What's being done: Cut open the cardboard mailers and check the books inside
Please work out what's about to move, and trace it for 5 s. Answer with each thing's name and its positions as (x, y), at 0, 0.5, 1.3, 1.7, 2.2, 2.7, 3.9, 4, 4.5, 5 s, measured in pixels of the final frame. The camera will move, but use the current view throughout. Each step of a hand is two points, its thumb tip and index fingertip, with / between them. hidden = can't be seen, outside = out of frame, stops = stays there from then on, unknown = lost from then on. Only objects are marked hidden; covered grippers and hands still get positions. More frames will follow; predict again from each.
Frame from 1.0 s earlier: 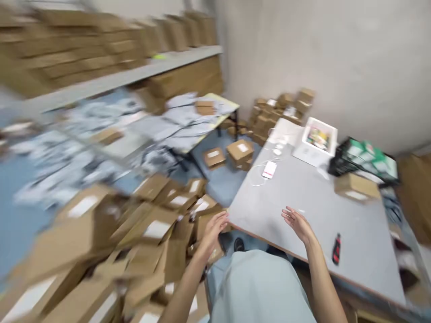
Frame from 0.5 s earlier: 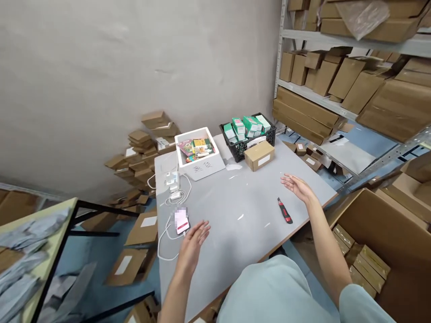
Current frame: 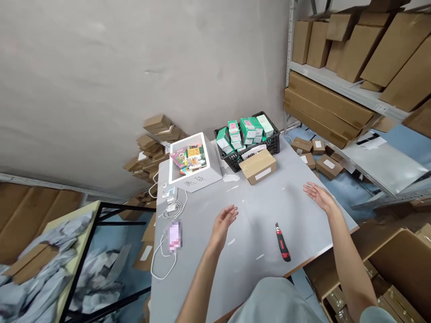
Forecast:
taped cardboard mailer with white label: (258, 167) (258, 167) (239, 203) (215, 273) (222, 267) (228, 254) (234, 252) (233, 252) (232, 256) (224, 268)
red and black utility knife: (282, 242) (282, 242) (282, 242) (282, 242) (282, 242) (282, 242) (273, 245) (267, 248) (258, 257) (252, 271)
left hand: (235, 208)/(234, 207) (236, 192)/(234, 192) (223, 219)/(220, 218) (198, 301)/(196, 296) (205, 302)/(207, 283) (212, 289)/(211, 271) (213, 279)/(209, 268) (214, 276)/(212, 264) (217, 280)/(216, 264) (207, 290)/(209, 274)
right hand: (310, 185)/(307, 183) (301, 167)/(299, 167) (254, 211)/(257, 202) (235, 284)/(237, 271) (239, 273)/(248, 262) (247, 257)/(254, 245) (266, 235)/(268, 237) (258, 238)/(263, 240) (247, 248)/(257, 247) (242, 263)/(253, 262)

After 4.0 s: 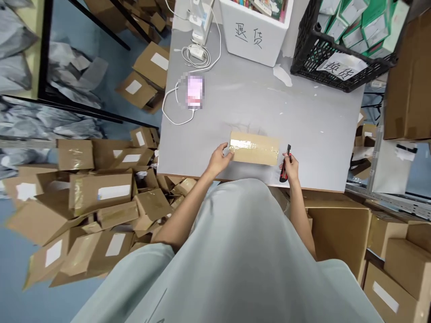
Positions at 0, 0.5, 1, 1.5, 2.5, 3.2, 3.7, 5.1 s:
taped cardboard mailer with white label: (254, 148) (258, 150) (248, 153) (246, 155) (244, 155) (243, 153) (247, 150) (291, 127)
red and black utility knife: (286, 164) (283, 165) (273, 170) (274, 167) (276, 172) (273, 170) (269, 174) (267, 172)
left hand: (232, 153)/(229, 144) (232, 157)/(234, 146) (222, 158)/(224, 149) (217, 160)/(219, 152) (217, 159)/(217, 152) (220, 164)/(217, 149) (224, 147)/(222, 138) (292, 111)/(296, 98)
right hand: (284, 153)/(282, 157) (275, 153)/(279, 159) (266, 160)/(269, 165) (262, 158)/(267, 162) (271, 166)/(274, 166) (255, 165)/(262, 157) (260, 155)/(266, 149) (287, 143)/(287, 140)

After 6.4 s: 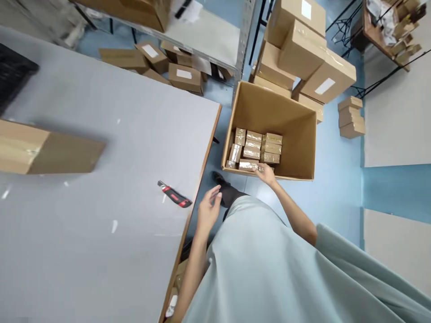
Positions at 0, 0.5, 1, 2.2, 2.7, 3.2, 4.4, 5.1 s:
bunch of three taped cardboard mailers: (271, 148) (271, 148) (271, 148) (269, 148) (268, 156) (276, 153) (110, 211) (114, 207)
left hand: (220, 193)/(221, 187) (263, 185)/(265, 181) (257, 165)/(255, 173) (260, 162)/(264, 164) (259, 166)/(264, 168) (258, 163)/(265, 166) unknown
right hand: (253, 168)/(255, 166) (270, 171)/(270, 176) (266, 172)/(266, 176) unknown

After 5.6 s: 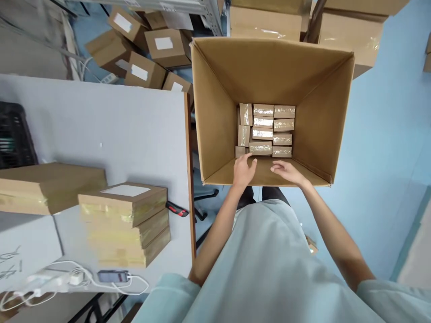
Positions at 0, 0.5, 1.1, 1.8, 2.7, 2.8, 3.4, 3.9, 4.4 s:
bunch of three taped cardboard mailers: (125, 224) (125, 224) (125, 224) (125, 224) (125, 224) (125, 224) (127, 226) (124, 241) (83, 298)
taped cardboard mailer: (261, 148) (261, 148) (257, 147) (257, 150) (226, 157) (182, 159) (105, 184) (92, 200) (57, 244)
left hand: (253, 161)/(252, 155) (253, 159)/(251, 154) (255, 157)/(252, 143) (252, 156)/(253, 144) (191, 205)/(176, 185) (145, 246)/(105, 243) (125, 265)/(134, 257) (111, 287)/(130, 274) outside
right hand: (270, 169)/(271, 163) (268, 165)/(267, 152) (262, 153)/(260, 142) (266, 156)/(259, 144) (243, 179)/(235, 150) (205, 181)/(195, 146) (131, 197)/(108, 173) (120, 212)/(95, 193) (91, 246)/(62, 231)

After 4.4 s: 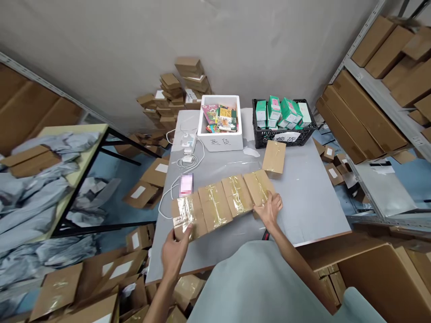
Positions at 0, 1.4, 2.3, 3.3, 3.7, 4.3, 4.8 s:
taped cardboard mailer with white label: (274, 158) (274, 158) (274, 158) (304, 171) (305, 211) (244, 224) (239, 217)
bunch of three taped cardboard mailers: (214, 205) (231, 185) (236, 168) (239, 171) stops
taped cardboard mailer: (260, 189) (272, 179) (275, 169) stops
left hand: (190, 224)/(184, 228) (212, 193)/(208, 195) unknown
right hand: (256, 204)/(269, 192) (264, 192)/(279, 184) (265, 181)/(276, 174) (298, 184)/(318, 178) (305, 223)/(321, 214) (262, 241)/(256, 217) (246, 222)/(253, 200)

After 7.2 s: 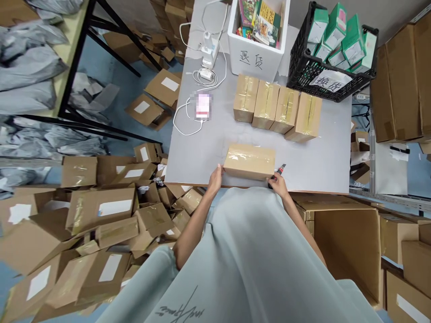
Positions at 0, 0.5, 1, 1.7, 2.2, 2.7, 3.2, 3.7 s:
taped cardboard mailer with white label: (250, 161) (249, 162) (250, 153) (248, 152) (249, 145) stops
left hand: (218, 163)/(229, 165) (228, 162)/(227, 157) (228, 157)/(229, 154) (227, 154)/(225, 146) (228, 144)/(229, 139) (228, 142)/(229, 139) (228, 143)/(229, 139) (221, 148)/(226, 150)
right hand: (267, 177)/(266, 173) (273, 165)/(270, 160) (266, 168)/(266, 159) (273, 157)/(275, 150) (274, 146)/(274, 142) (276, 157)/(273, 157) (280, 159)/(275, 163) (273, 162)/(271, 162)

